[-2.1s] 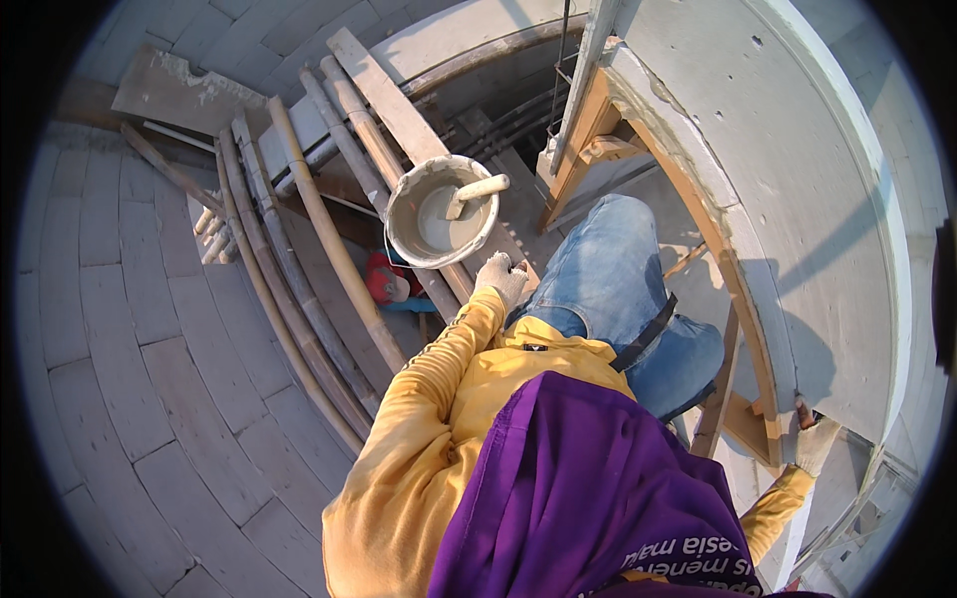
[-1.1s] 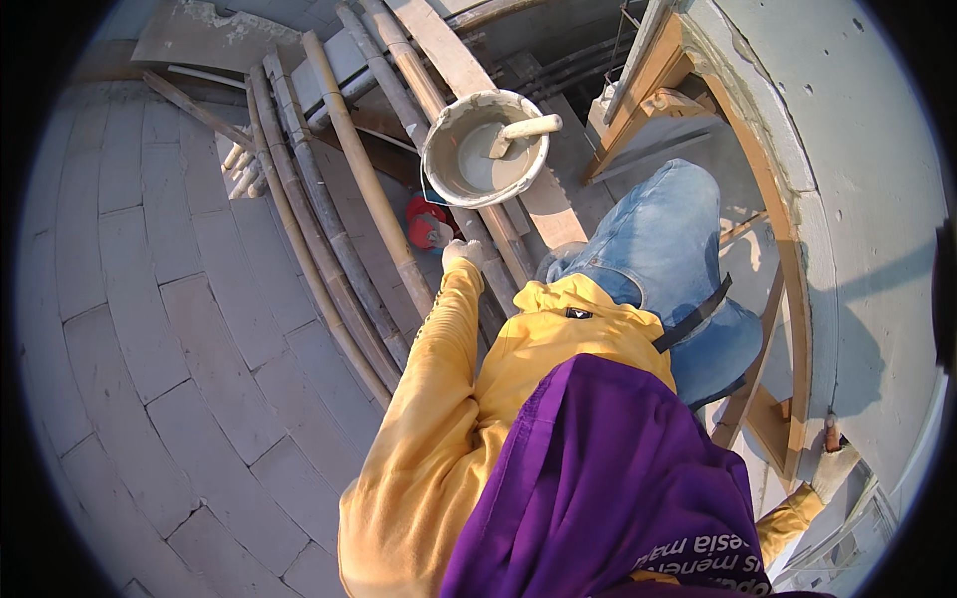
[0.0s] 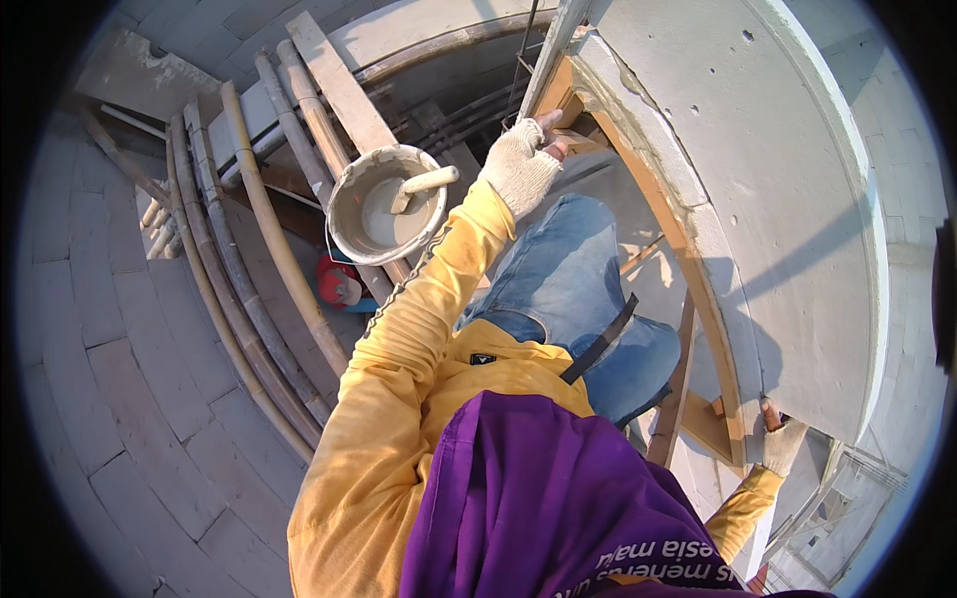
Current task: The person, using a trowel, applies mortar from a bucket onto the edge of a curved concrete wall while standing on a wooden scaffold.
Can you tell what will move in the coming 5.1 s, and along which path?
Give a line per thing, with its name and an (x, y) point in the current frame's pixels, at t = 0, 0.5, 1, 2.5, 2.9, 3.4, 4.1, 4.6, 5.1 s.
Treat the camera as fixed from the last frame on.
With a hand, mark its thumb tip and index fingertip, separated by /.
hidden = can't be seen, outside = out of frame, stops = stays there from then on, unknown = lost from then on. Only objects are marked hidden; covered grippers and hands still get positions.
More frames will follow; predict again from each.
left hand: (561, 148)/(555, 120) (587, 104)/(587, 45) (572, 87)/(584, 41) (555, 19)/(545, 12) outside outside outside stops
right hand: (767, 405)/(796, 389) (762, 407)/(798, 392) (758, 405)/(796, 392) (745, 402)/(781, 388) stops

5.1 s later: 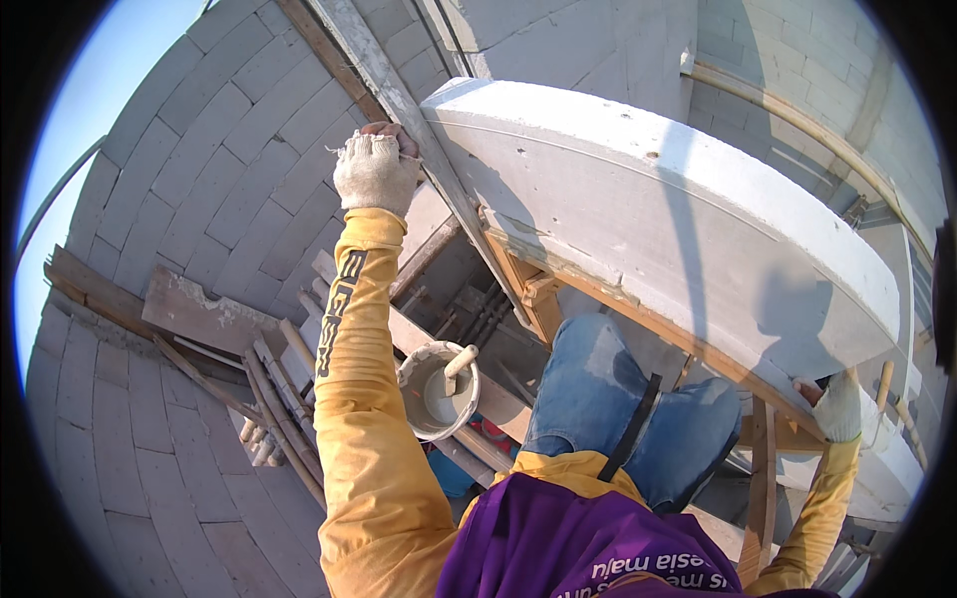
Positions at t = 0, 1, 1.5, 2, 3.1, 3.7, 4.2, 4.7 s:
small white block chip: hidden hidden hidden hidden (453, 456) (452, 453) (465, 383) (487, 260)
left hand: (402, 139)/(397, 135) (397, 145)/(390, 128) (364, 116)/(396, 126) (377, 89)/(401, 111) unknown
right hand: (802, 387)/(828, 347) (801, 393)/(825, 351) (801, 392)/(827, 350) (802, 388)/(829, 348) (837, 372)/(853, 346) (842, 382)/(858, 356) (832, 386)/(845, 360) (825, 379)/(839, 351)

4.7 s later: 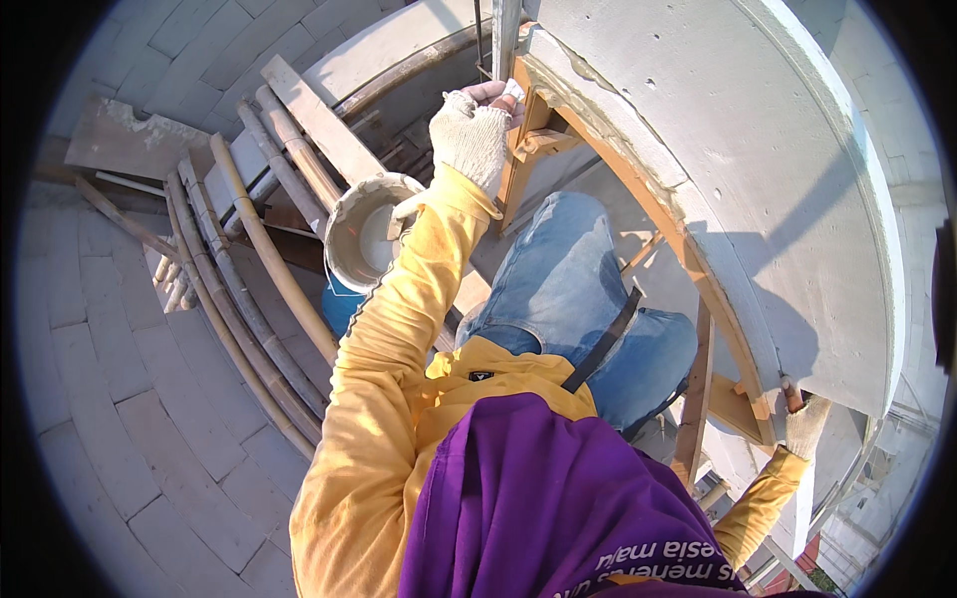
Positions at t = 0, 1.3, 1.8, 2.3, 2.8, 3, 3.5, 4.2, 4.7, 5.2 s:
small white block chip: (513, 91) (548, 42) (542, 35) (543, 32) (538, 33) (536, 33) (530, 33) (530, 33) (530, 33) hidden
left hand: (510, 99)/(502, 91) (538, 30)/(543, 30) (536, 38)/(535, 32) (534, 38)/(530, 32) (535, 33)/(528, 26) (534, 32)/(528, 24) (509, 34)/(499, 30) outside outside outside

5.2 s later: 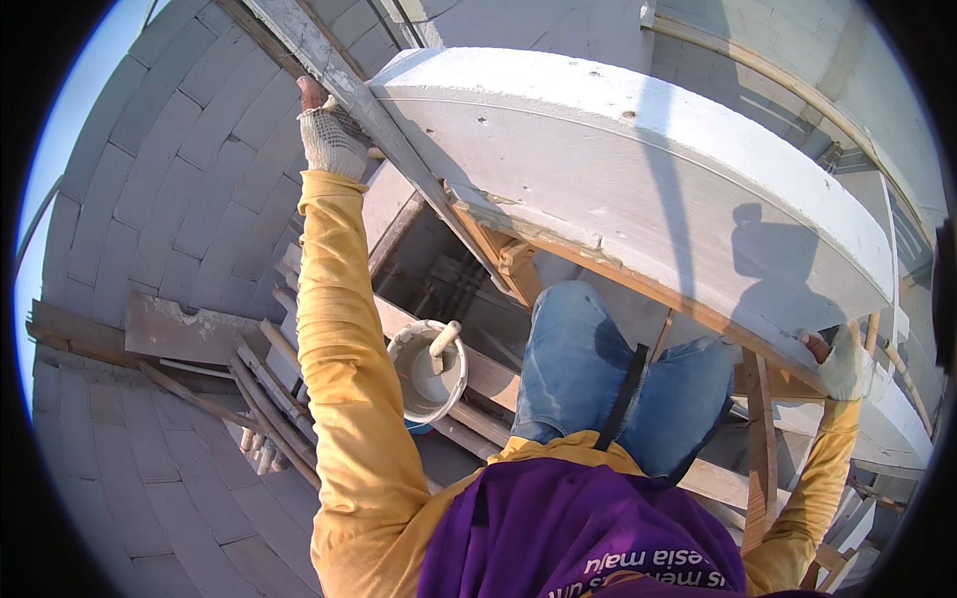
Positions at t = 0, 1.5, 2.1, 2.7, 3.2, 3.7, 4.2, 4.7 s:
left hand: (297, 86)/(354, 81) (295, 93)/(350, 91) (329, 117)/(352, 132) (358, 133)/(376, 150) (352, 130)/(367, 138) (353, 124)/(362, 132) (354, 121)/(373, 132) (364, 158)/(378, 168)
right hand: (809, 335)/(824, 314) (800, 349)/(824, 313) (899, 349)/(907, 313) (812, 251)/(811, 237) (452, 139)/(470, 130) (387, 128)/(406, 124) (376, 134)/(400, 117) (541, 73)/(562, 67)

